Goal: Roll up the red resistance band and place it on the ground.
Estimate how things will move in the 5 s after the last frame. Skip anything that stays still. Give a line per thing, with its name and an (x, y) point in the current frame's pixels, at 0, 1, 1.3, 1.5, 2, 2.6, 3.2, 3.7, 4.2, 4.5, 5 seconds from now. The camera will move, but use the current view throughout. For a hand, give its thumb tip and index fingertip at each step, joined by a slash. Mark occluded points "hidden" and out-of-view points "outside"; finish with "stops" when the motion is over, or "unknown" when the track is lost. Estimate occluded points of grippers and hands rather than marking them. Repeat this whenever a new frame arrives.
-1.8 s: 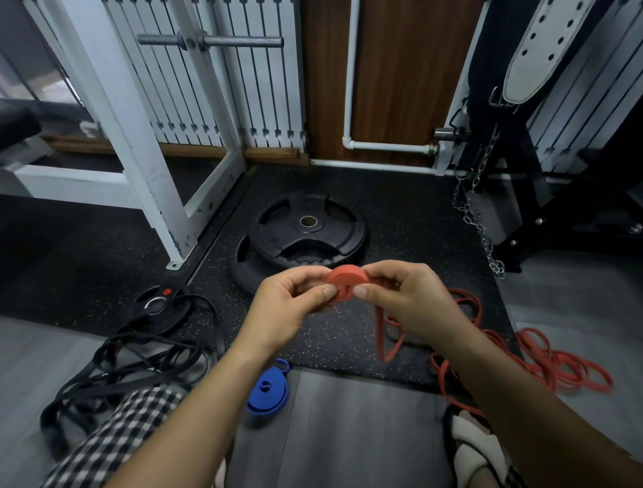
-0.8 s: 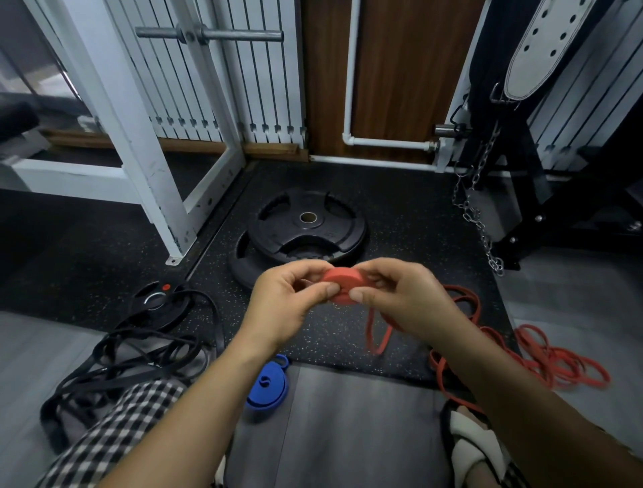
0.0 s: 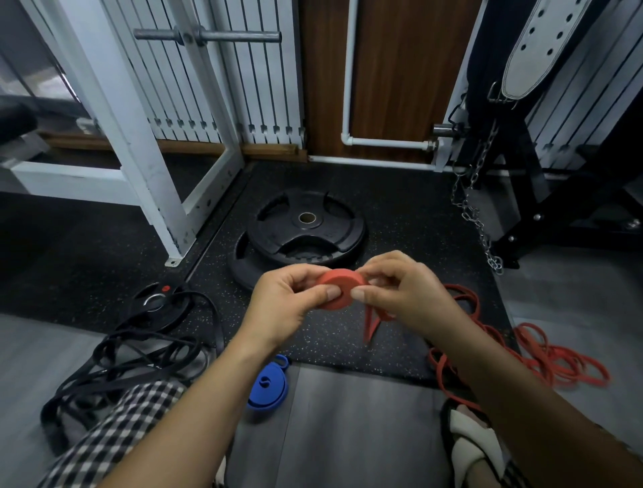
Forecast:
red resistance band: (340, 288) (342, 285) (341, 276) (348, 296) (340, 271) (334, 271) (332, 290) (330, 293) (332, 277) (332, 285) (334, 270)
left hand: (338, 293)/(343, 274) (339, 288)/(344, 268) (336, 280)/(336, 261) (340, 299)/(350, 274) (333, 278)/(334, 259) (327, 274)/(327, 257) (328, 292)/(334, 272) (324, 291)/(329, 261) (320, 277)/(321, 262) (329, 285)/(334, 266) (328, 269)/(329, 254)
right hand: (348, 291)/(347, 279) (347, 292)/(344, 277) (346, 279)/(341, 268) (352, 296)/(350, 295) (346, 280)/(343, 267) (344, 278)/(341, 262) (341, 291)/(332, 277) (344, 293)/(340, 289) (343, 277)/(338, 268) (342, 285)/(338, 270) (346, 272)/(343, 265)

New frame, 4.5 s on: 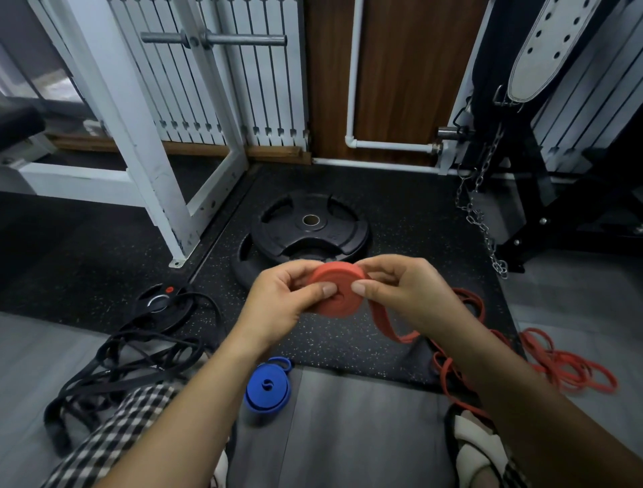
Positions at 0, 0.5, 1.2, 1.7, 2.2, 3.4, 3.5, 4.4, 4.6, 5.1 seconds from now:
red resistance band: (338, 289) (340, 273) (334, 286) (337, 294) (336, 300) (336, 307) (336, 308) (333, 296) (331, 287) (323, 286)
left hand: (335, 289)/(340, 270) (334, 272)/(335, 257) (329, 276)/(329, 262) (332, 284)/(336, 267) (339, 293)/(340, 278) (341, 287)/(345, 278) (340, 292)/(345, 281) (336, 278)/(340, 270) (324, 267)/(328, 262) (327, 273)/(323, 259)
right hand: (348, 288)/(344, 274) (352, 276)/(349, 268) (346, 279)/(344, 270) (349, 289)/(345, 280) (346, 294)/(345, 277) (346, 304)/(341, 295) (343, 301)/(337, 291) (342, 284)/(337, 277) (341, 286)/(340, 272) (340, 274)/(337, 266)

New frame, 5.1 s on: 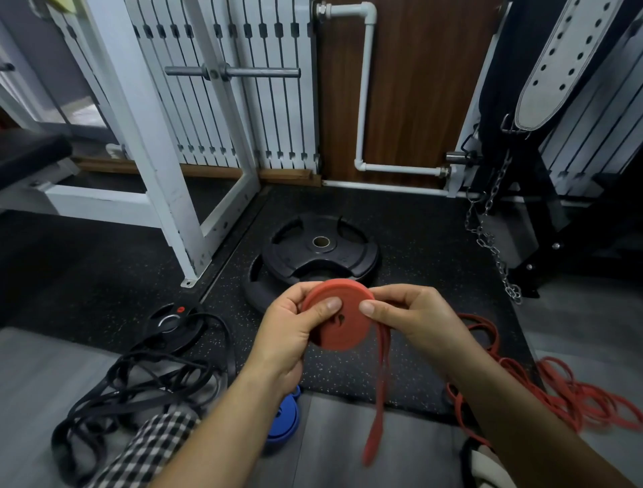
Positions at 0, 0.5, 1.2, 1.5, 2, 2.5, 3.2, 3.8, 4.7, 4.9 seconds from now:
red resistance band: (339, 315) (340, 305) (344, 322) (334, 304) (340, 325) (341, 314) (338, 324) (343, 315) (338, 316) (346, 328)
left hand: (343, 302)/(338, 287) (331, 290)/(331, 275) (346, 302)/(347, 290) (323, 281)/(325, 275) (342, 296)/(340, 273) (321, 278)/(327, 279) (336, 287)/(335, 287) (324, 280)/(329, 282) (318, 273)/(327, 282) (338, 288)/(335, 268)
right hand: (356, 304)/(352, 296) (359, 302)/(350, 297) (357, 308)/(351, 298) (357, 307)/(354, 298) (358, 320)/(351, 312) (360, 304)/(353, 299) (357, 317)/(353, 308) (364, 302)/(354, 301) (360, 306)/(353, 307) (367, 316)/(362, 315)

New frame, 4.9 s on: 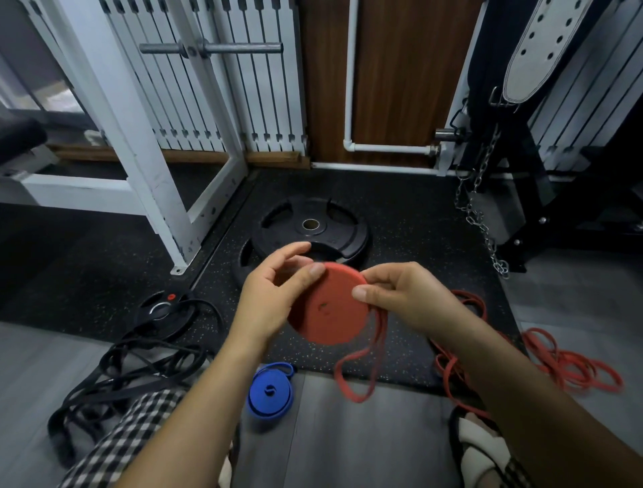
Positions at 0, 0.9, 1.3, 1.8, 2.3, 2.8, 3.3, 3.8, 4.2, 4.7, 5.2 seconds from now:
red resistance band: (329, 304) (320, 297) (328, 334) (322, 315) (307, 292) (324, 330) (317, 287) (309, 280) stops
left hand: (320, 265)/(316, 246) (304, 262)/(304, 263) (348, 305)/(346, 291) (327, 276)/(324, 273) (289, 252)/(288, 256) (337, 296)/(338, 287) (303, 256)/(305, 257) (291, 249)/(291, 253) (287, 246)/(287, 254) (288, 253)/(289, 259) (287, 246)/(286, 253)
right hand: (350, 291)/(344, 291) (344, 278)/(331, 273) (340, 305)/(333, 303) (350, 299)/(348, 297) (336, 291)/(328, 295) (347, 307)/(339, 304) (353, 261)/(329, 270) (352, 258)/(329, 264) (351, 258)/(335, 286) (337, 274)/(324, 265) (341, 266)/(333, 263)

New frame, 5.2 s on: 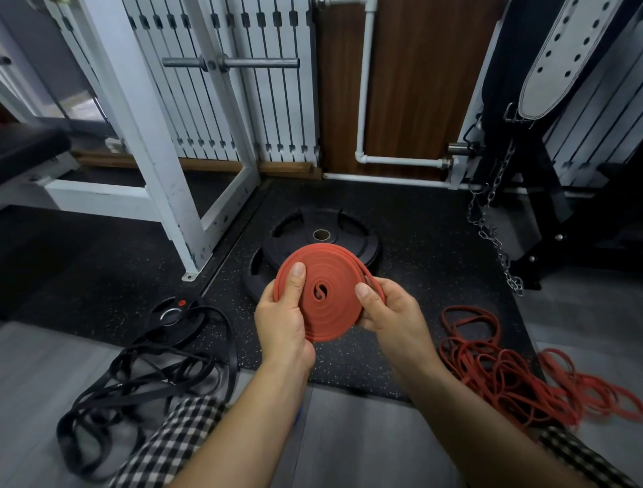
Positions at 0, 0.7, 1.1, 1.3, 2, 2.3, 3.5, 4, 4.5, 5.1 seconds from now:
red resistance band: (321, 292) (318, 293) (319, 294) (321, 295) (354, 378) (329, 409) (323, 407) (328, 399) (326, 405) (324, 412)
red resistance band: (513, 375) (513, 375) (513, 375) (513, 375) (513, 375) (513, 375) (513, 375) (513, 375) (514, 378) (539, 329)
left hand: (303, 259)/(302, 266) (302, 260)/(301, 268) (300, 266)/(300, 274) (302, 268)/(302, 275) (324, 382)/(339, 385) (312, 424)/(313, 427) (333, 428)/(306, 412) (340, 403)/(317, 387) (360, 384)/(361, 380) (378, 349)/(379, 342)
right hand: (357, 281)/(348, 277) (354, 284)/(347, 292) (367, 285)/(357, 299) (373, 286)/(369, 284) (374, 376)/(376, 363) (346, 403)/(343, 389) (348, 390)/(356, 393) (404, 383)/(416, 375) (477, 389)/(478, 387) (621, 186)/(605, 173)

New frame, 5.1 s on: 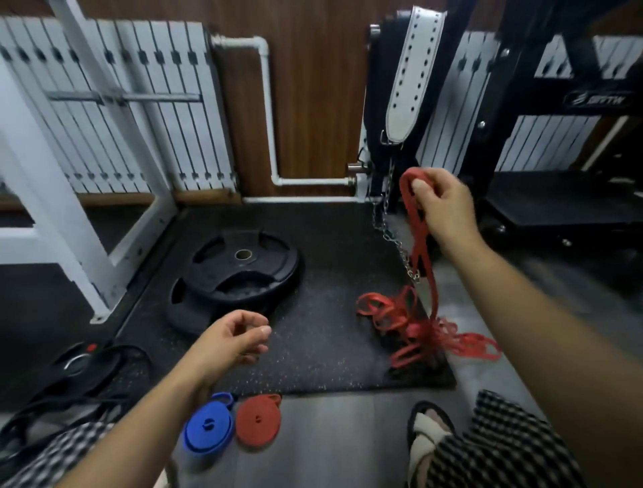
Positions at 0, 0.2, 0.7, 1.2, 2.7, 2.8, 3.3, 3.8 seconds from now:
red resistance band: (420, 302) (400, 311) (338, 324) (280, 311) (282, 291) (285, 292) (278, 284) (292, 313)
left hand: (271, 327)/(272, 322) (278, 348)/(280, 341) (273, 292)/(278, 279) (244, 292)/(248, 287) (252, 285)/(248, 273) (257, 291)/(252, 274) (245, 278)/(246, 266) (265, 316)/(270, 299)
right hand: (411, 183)/(404, 176) (371, 230)/(366, 222) (279, 279)/(273, 275) (257, 303)/(245, 293) (257, 287)/(252, 273) (260, 289)/(256, 277) (258, 279)/(258, 264) (258, 300)/(257, 294)

